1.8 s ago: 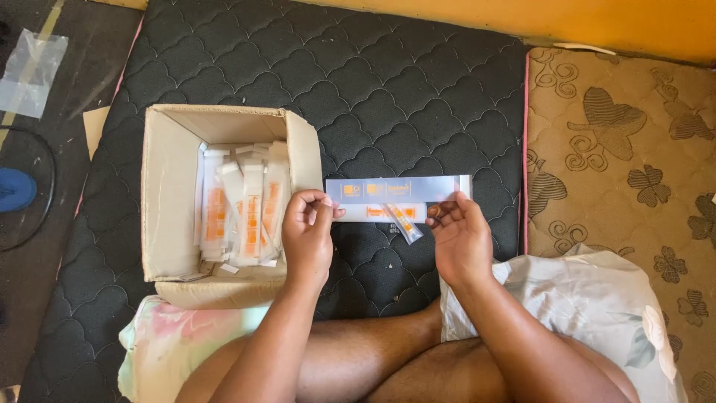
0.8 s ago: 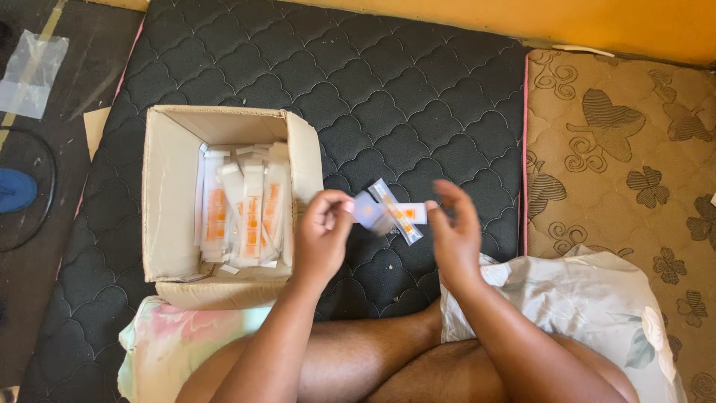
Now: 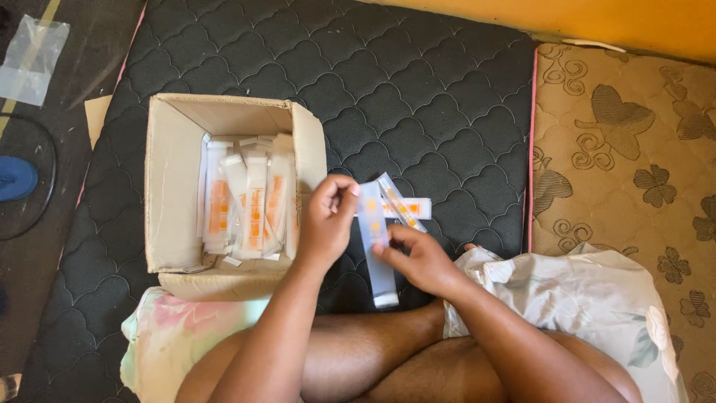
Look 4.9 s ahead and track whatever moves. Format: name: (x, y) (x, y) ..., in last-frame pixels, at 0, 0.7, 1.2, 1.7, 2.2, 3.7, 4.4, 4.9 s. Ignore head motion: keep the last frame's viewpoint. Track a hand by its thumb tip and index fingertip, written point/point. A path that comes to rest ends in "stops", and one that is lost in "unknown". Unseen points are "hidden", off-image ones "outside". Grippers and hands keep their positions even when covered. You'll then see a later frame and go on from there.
translucent plastic sleeve with orange print: (376, 243) (354, 239) (355, 242) (379, 224) (424, 209) (392, 183) stops
left hand: (353, 187)/(359, 192) (323, 175)/(330, 179) (326, 175)/(331, 180) (341, 178)/(342, 172) (387, 218)/(383, 203) (320, 191)/(318, 187) stops
right hand: (374, 249)/(378, 251) (367, 297)/(368, 297) (367, 303)/(370, 303) (368, 262)/(368, 265) (404, 215)/(399, 229) (465, 191)/(448, 195) stops

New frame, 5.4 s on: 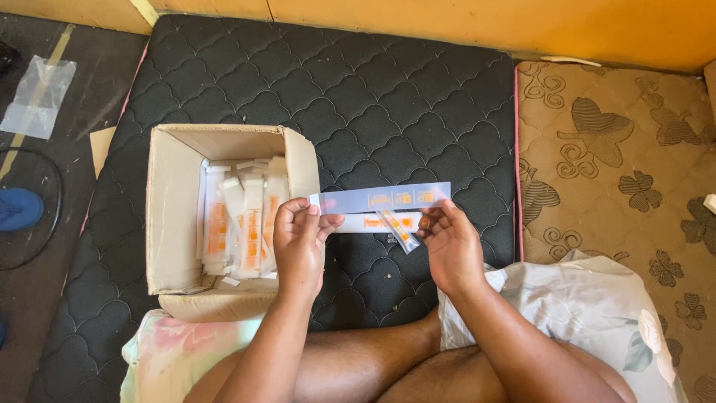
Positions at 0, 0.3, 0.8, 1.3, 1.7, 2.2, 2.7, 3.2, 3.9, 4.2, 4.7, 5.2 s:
translucent plastic sleeve with orange print: (380, 198) (384, 196) (379, 222) (415, 226) (400, 217) (372, 203) (371, 203) (370, 202) (383, 239) (371, 254) (332, 239) (335, 239)
left hand: (314, 208)/(309, 204) (324, 211)/(324, 195) (340, 226)/(350, 233) (387, 239)/(381, 230) (350, 224)/(350, 219) (324, 212)/(323, 204) (321, 211)/(320, 205) (318, 207)/(319, 203) (385, 232)/(383, 240) (363, 215)/(362, 222) (309, 188)/(311, 201) (313, 188)/(314, 200)
right hand: (449, 203)/(432, 210) (448, 203)/(433, 209) (405, 229)/(379, 233) (387, 231)/(388, 235) (400, 225)/(400, 225) (432, 209)/(431, 203) (438, 210)/(433, 202) (436, 210)/(432, 204) (391, 236)/(388, 239) (374, 251)/(374, 253) (360, 293)/(360, 284) (361, 303)/(354, 292)

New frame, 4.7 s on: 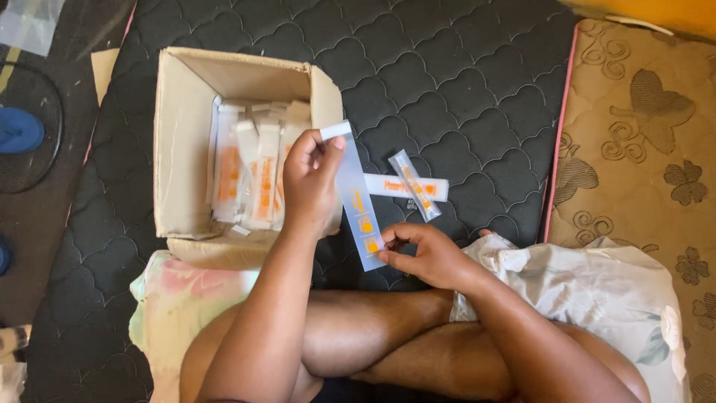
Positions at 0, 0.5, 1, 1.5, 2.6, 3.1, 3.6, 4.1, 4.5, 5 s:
translucent plastic sleeve with orange print: (356, 198) (359, 198) (402, 200) (434, 179) (417, 160) (415, 160) (414, 159) (391, 168) (413, 210) (389, 221)
left hand: (338, 138)/(338, 154) (341, 138)/(341, 153) (379, 164)/(385, 169) (390, 187)/(390, 198) (344, 158)/(342, 158) (341, 155)/(337, 155) (339, 155)/(335, 154) (345, 155)/(345, 154) (415, 190)/(413, 198) (379, 164)/(382, 168)
right hand: (378, 258)/(379, 248) (378, 268)/(372, 256) (403, 218)/(397, 220) (436, 190)/(425, 194) (474, 176)/(465, 177) (469, 178)/(461, 179) (466, 179)/(459, 178) (454, 184)/(470, 163) (425, 194)/(419, 204) (392, 223)/(392, 228)

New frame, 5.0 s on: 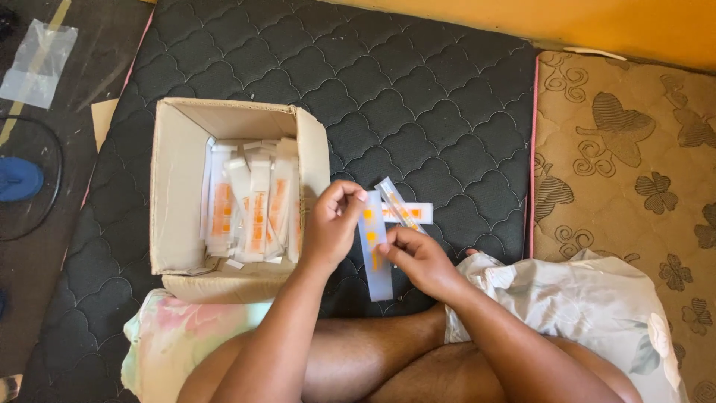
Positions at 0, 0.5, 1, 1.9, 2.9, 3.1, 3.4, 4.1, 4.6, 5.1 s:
translucent plastic sleeve with orange print: (375, 246) (356, 249) (374, 241) (408, 201) (391, 191) (391, 192) (388, 192) (375, 213) (388, 235) (348, 228)
left hand: (362, 193)/(365, 196) (338, 181)/(342, 187) (348, 183)/(357, 176) (356, 208)/(357, 201) (338, 196)/(337, 192) (337, 195)/(335, 191) (336, 192)/(333, 189) (380, 207)/(378, 206) (389, 208)/(387, 215) (332, 174)/(334, 183)
right hand: (378, 247)/(379, 253) (367, 294)/(370, 294) (365, 284)/(365, 288) (424, 209)/(419, 215) (460, 200)/(453, 190) (459, 201)/(452, 191) (456, 201)/(449, 191) (408, 220)/(410, 201) (393, 230)/(392, 233) (369, 276)/(368, 268)

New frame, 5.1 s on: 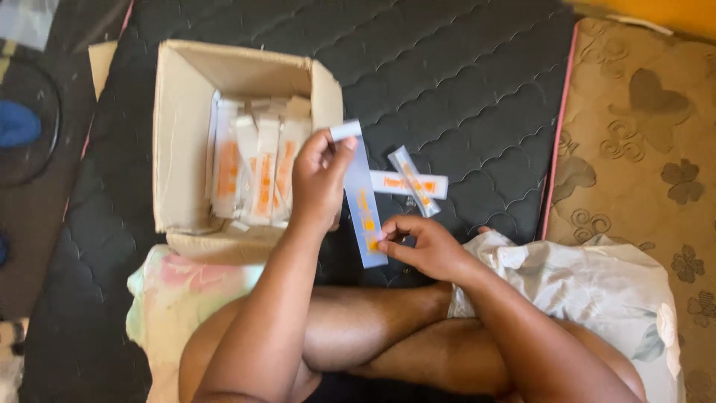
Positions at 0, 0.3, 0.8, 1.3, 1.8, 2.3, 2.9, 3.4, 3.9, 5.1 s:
translucent plastic sleeve with orange print: (361, 197) (355, 193) (372, 196) (439, 178) (440, 171) (426, 155) (421, 155) (416, 154) (403, 188) (370, 216)
left hand: (350, 136)/(351, 147) (345, 133)/(346, 145) (368, 141)/(370, 139) (421, 192)/(419, 201) (378, 178)/(381, 185) (351, 167)/(351, 174) (345, 162)/(346, 163) (343, 156)/(339, 153) (393, 176)/(396, 174) (354, 150)/(357, 152)
right hand: (379, 247)/(378, 239) (376, 259)/(373, 251) (374, 266)/(370, 266) (422, 195)/(420, 216) (445, 182)/(437, 189) (488, 166)/(479, 171) (479, 170)/(473, 177) (471, 173)/(468, 176) (433, 184)/(430, 170) (375, 259)/(380, 260)

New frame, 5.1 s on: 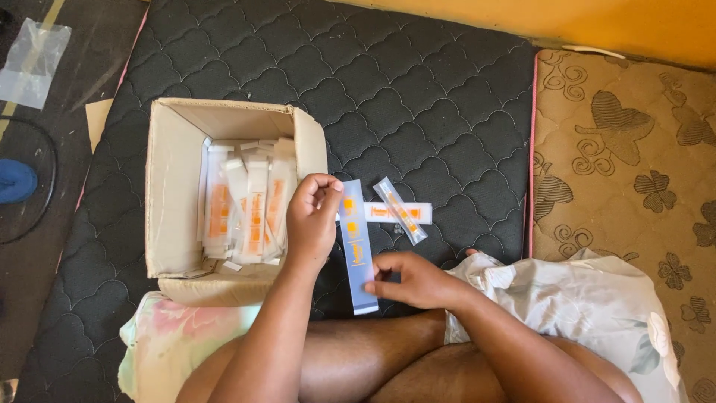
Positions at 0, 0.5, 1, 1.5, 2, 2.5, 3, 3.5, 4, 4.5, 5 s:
translucent plastic sleeve with orange print: (357, 247) (356, 251) (415, 210) (414, 207) (408, 189) (398, 184) (390, 211) (381, 214) stops
small narrow clear packet with orange print: (399, 210) (399, 210) (399, 210) (399, 210) (399, 210) (399, 210) (399, 210) (399, 210) (422, 211) (400, 216) (391, 231)
left hand: (336, 186)/(340, 188) (337, 184)/(341, 187) (375, 203)/(379, 203) (376, 211)/(372, 202) (348, 196)/(345, 190) (338, 192)/(338, 188) (369, 226)/(369, 209) (378, 260)/(365, 220) (374, 259)/(361, 222) (378, 259)/(365, 220) (144, 187)/(150, 172)
right hand: (365, 289)/(370, 290) (361, 304)/(367, 306) (406, 221)/(403, 241) (412, 215)/(403, 224) (439, 202)/(434, 208) (460, 193)/(464, 180) (428, 216)/(431, 210) (423, 221)/(427, 216) (431, 228)/(446, 199) (407, 241)/(407, 221) (236, 234)/(237, 216)

